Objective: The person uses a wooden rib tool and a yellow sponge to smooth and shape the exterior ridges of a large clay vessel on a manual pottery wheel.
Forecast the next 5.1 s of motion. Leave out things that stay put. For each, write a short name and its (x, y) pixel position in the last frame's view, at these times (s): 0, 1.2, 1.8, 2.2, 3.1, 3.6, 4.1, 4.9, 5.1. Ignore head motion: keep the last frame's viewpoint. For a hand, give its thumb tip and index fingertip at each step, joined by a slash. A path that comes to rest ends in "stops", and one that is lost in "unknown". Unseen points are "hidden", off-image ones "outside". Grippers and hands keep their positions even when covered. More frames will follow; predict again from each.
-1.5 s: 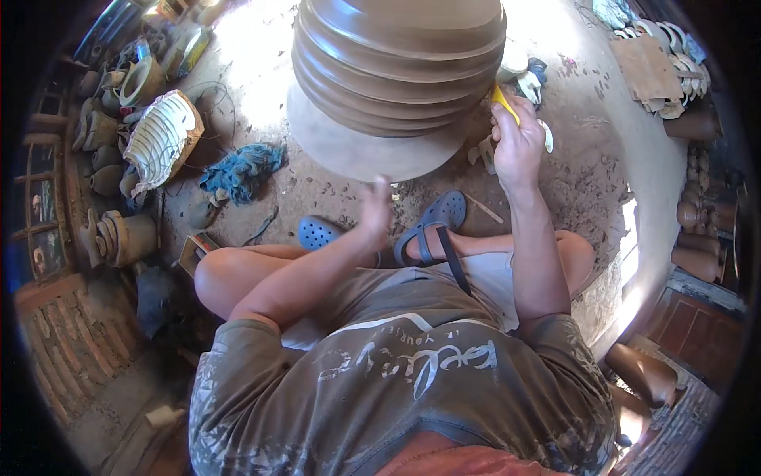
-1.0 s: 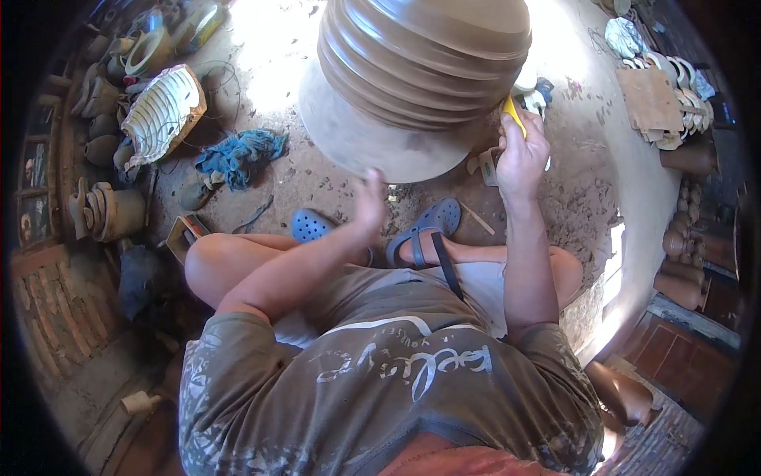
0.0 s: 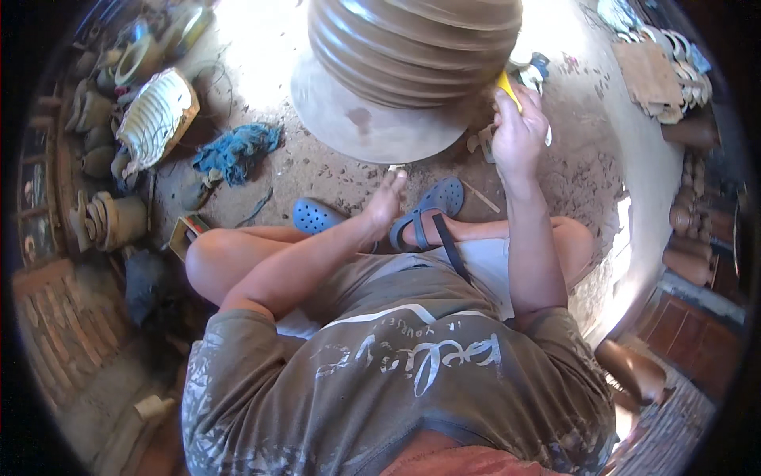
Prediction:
yellow smoothing tool: (507, 86) (493, 90) (487, 92) (488, 97) (484, 102) (487, 100) (475, 96) (496, 88) (486, 92)
round gray pottery wheel: (378, 129) (363, 127) (366, 132) (364, 131) (362, 135) (363, 128) (359, 131) (366, 129) (365, 130)
large ridged clay vessel: (414, 40) (370, 31) (365, 35) (374, 38) (368, 41) (380, 38) (368, 35) (380, 39) (374, 37)
left hand: (385, 162)/(383, 169) (284, 114)/(300, 116) (334, 138)/(342, 141) (318, 130)/(330, 131) (299, 116)/(316, 117) (305, 119)/(319, 118) (297, 116)/(311, 117) (281, 107)/(298, 110) (362, 152)/(369, 158)
right hand: (498, 92)/(497, 81) (486, 93)/(489, 73) (478, 95)/(484, 72) (479, 102)/(484, 82) (475, 106)/(480, 83) (475, 102)/(482, 80) (466, 99)/(473, 78) (488, 90)/(486, 78) (478, 99)/(478, 80)

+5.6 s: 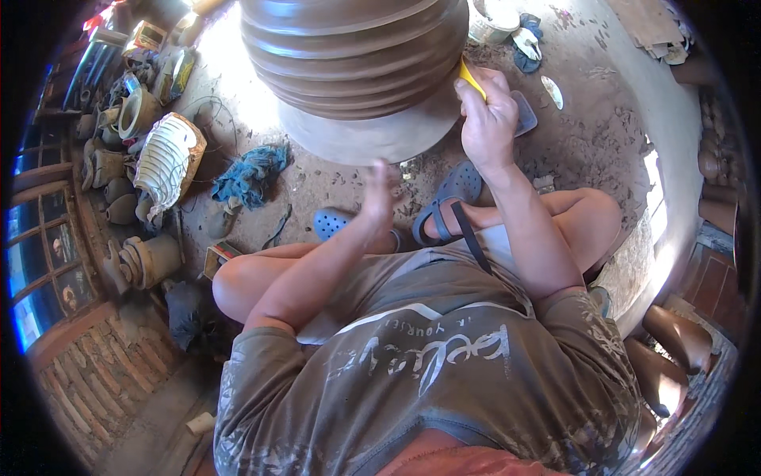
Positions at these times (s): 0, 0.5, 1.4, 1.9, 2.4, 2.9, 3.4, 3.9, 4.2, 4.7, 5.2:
yellow smoothing tool: (470, 76) (467, 80) (458, 87) (491, 70) (473, 71) (470, 85) (463, 71) (460, 69) (459, 80) (451, 74) (464, 72)
round gray pottery wheel: (366, 136) (361, 133) (367, 133) (366, 116) (367, 125) (372, 123) (362, 125) (363, 136) (359, 135) (356, 133) (363, 137)
large ridged clay vessel: (354, 48) (352, 41) (364, 41) (395, 3) (391, 8) (390, 32) (355, 33) (328, 34) stops
left hand: (376, 158)/(386, 162) (365, 157)/(374, 161) (319, 145)/(335, 141) (334, 132)/(343, 139) (337, 151)/(352, 145) (365, 147)/(372, 156) (377, 159)/(388, 166) (391, 164)/(400, 177) (325, 145)/(340, 143) stops
right hand: (462, 82)/(457, 60) (459, 87)/(456, 65) (451, 95)/(451, 77) (487, 67)/(482, 53) (470, 77)/(465, 69) (462, 93)/(459, 84) (453, 79)/(453, 63) (452, 77)/(452, 57) (448, 84)/(450, 63) (442, 81)/(448, 56) (455, 81)/(455, 60)

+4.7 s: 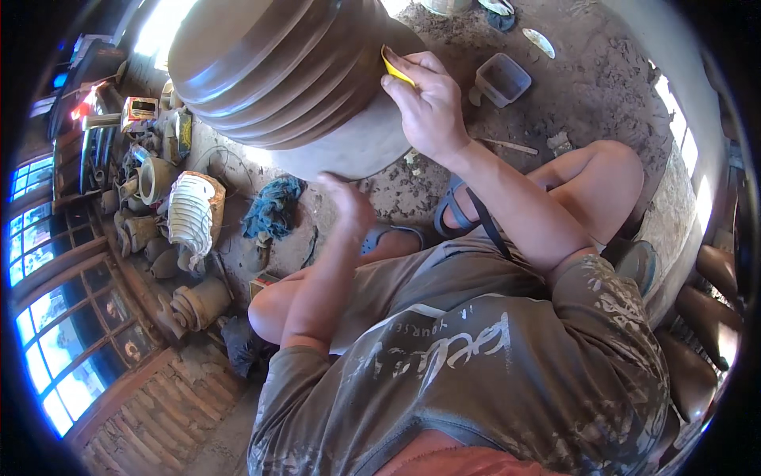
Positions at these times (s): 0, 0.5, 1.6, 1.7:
yellow smoothing tool: (395, 69) (412, 60) (408, 74) (408, 75)
left hand: (319, 168)/(341, 159) (320, 170)/(335, 163) (349, 169)/(368, 168) (344, 169)/(363, 169)
right hand: (388, 80)/(385, 52) (407, 72)/(400, 51) (403, 85)/(396, 63) (405, 85)/(397, 64)

